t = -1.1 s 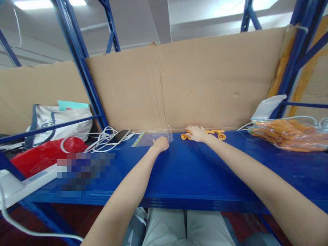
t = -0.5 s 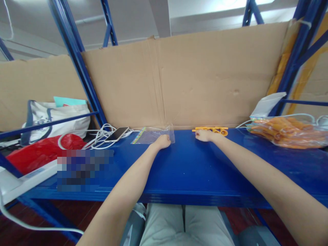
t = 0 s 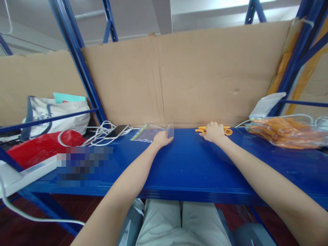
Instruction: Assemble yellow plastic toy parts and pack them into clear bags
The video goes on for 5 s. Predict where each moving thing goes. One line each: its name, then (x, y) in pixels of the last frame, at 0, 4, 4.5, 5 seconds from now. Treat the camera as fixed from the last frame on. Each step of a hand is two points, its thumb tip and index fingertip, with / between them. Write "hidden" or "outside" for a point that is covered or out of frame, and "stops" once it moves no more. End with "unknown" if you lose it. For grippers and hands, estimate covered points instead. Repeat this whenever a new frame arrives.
clear plastic bag with colorful header: (152, 134) (176, 137) stops
yellow plastic toy horn: (204, 131) (175, 137) (173, 138) (171, 138)
left hand: (172, 138)/(167, 138) (157, 133)/(159, 131) unknown
right hand: (200, 133)/(207, 127) (181, 141)/(180, 136) (179, 140)/(180, 139) (179, 142)/(175, 140)

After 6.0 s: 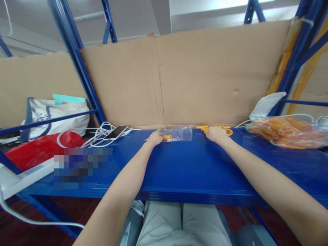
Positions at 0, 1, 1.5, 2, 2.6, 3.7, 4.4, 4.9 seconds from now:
clear plastic bag with colorful header: (172, 135) (172, 136) (177, 139) (182, 140) (188, 142) (178, 137) stops
yellow plastic toy horn: (166, 138) (166, 138) (166, 138) (172, 141) (180, 144) (171, 140) stops
yellow plastic toy horn: (207, 131) (196, 126) (188, 134) (183, 135) (184, 136) (173, 133) stops
yellow plastic toy horn: (213, 131) (213, 131) (213, 131) (213, 131) (213, 131) (211, 131) (203, 138) (200, 137)
left hand: (160, 138)/(164, 136) (164, 133)/(164, 131) (168, 135)/(167, 132) unknown
right hand: (207, 131)/(209, 131) (203, 122)/(204, 122) (193, 134)/(194, 133) (188, 136)/(188, 134) (188, 137)/(188, 136) (213, 133)/(210, 132) (205, 135)/(200, 134) (206, 136)/(199, 135)

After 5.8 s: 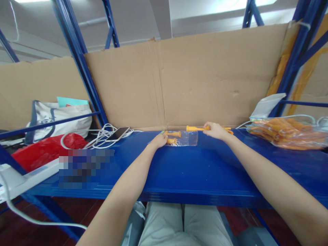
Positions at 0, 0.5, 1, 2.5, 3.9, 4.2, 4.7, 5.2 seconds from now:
clear plastic bag with colorful header: (178, 139) (180, 138) (181, 138) (185, 139) (185, 142) stops
yellow plastic toy horn: (171, 141) (171, 141) (171, 141) (180, 146) stops
yellow plastic toy horn: (174, 135) (174, 135) (174, 135) (180, 138) (183, 140) (183, 140) (183, 140) hidden
yellow plastic toy horn: (197, 129) (191, 135) (191, 137) (191, 130) (188, 139) (187, 138) (187, 137) (180, 138)
left hand: (167, 135)/(167, 137) (168, 137)/(168, 138) (168, 134)/(169, 136) (175, 133)/(177, 137) (179, 137)/(178, 133) (181, 139)/(179, 133) (181, 139)/(178, 131) (177, 138)/(176, 130)
right hand: (205, 131)/(204, 130) (199, 136)/(198, 135) (198, 137)/(198, 138) (199, 132)/(198, 130) (190, 138)/(192, 136) (186, 143)/(189, 135) (188, 140)/(189, 136) (181, 144)/(183, 147)

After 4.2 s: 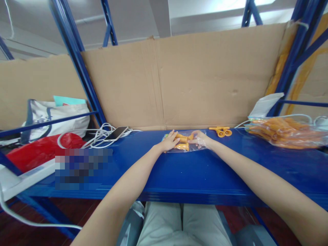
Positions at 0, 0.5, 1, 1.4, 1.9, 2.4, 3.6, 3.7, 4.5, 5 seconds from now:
clear plastic bag with colorful header: (184, 141) (184, 141) (185, 143) (183, 142) (176, 138) (173, 137) (174, 138) (174, 138) (182, 140) (180, 140)
yellow plastic toy horn: (180, 146) (180, 146) (180, 146) (180, 146) (180, 146) (180, 146) (180, 146) (180, 146) (180, 146) (173, 145)
yellow plastic toy horn: (186, 137) (186, 136) (179, 138) (179, 138) (172, 135) (172, 135) (172, 135) (172, 135) hidden hidden
yellow plastic toy horn: (219, 132) (219, 132) (219, 132) (219, 132) (219, 132) hidden (200, 130) (197, 132) (186, 140) (178, 140)
left hand: (179, 139)/(178, 132) (180, 139)/(177, 130) (176, 138)/(175, 130) (178, 138)/(176, 133) (168, 135)/(166, 132) (167, 134)/(165, 131) (167, 135)/(165, 132) (167, 135)/(165, 131) (174, 132)/(174, 129) (169, 125)/(174, 129)
right hand: (185, 143)/(188, 134) (186, 140)/(188, 135) (180, 144)/(182, 147) (181, 142)/(182, 144) (202, 128)/(200, 124) unknown

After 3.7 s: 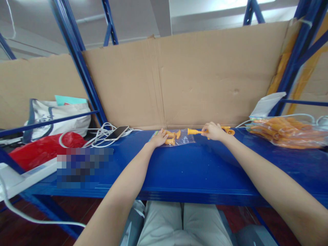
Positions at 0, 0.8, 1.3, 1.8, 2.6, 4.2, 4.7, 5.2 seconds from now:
clear plastic bag with colorful header: (175, 137) (182, 140) (181, 140) (182, 139) (181, 139) hidden (183, 139) (185, 139)
yellow plastic toy horn: (197, 132) (186, 140) (179, 139) (179, 139) hidden hidden hidden hidden
yellow plastic toy horn: (228, 130) (228, 130) (228, 130) (228, 130) (225, 130) (190, 134) (188, 139) (190, 140)
left hand: (167, 134)/(166, 131) (174, 131)/(174, 128) (170, 125)/(175, 128) unknown
right hand: (202, 133)/(201, 134) (192, 140)/(191, 142) (189, 140)/(185, 135) (191, 138)/(190, 136) (218, 128)/(221, 130) (192, 137)/(191, 138) (189, 139)/(187, 138) (194, 134)/(195, 134)

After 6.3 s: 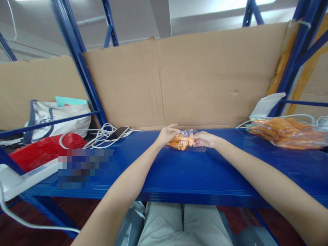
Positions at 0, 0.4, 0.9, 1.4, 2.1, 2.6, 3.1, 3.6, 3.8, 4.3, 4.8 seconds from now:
clear plastic bag with colorful header: (184, 140) (181, 140) (182, 140) (182, 139) (186, 152) (187, 151) (186, 154) (186, 155) (186, 153) (184, 154) (178, 154)
left hand: (179, 131)/(180, 131) (172, 128)/(173, 131) (174, 135)/(173, 133) unknown
right hand: (188, 137)/(190, 139) (188, 138)/(190, 138) (193, 139)/(194, 141) (189, 140)/(193, 141) (192, 132)/(193, 135) (194, 134)/(194, 135) (193, 136)/(193, 135) (196, 138)/(195, 136) (196, 139)/(196, 139) (190, 137)/(198, 141) (186, 141)/(190, 141)

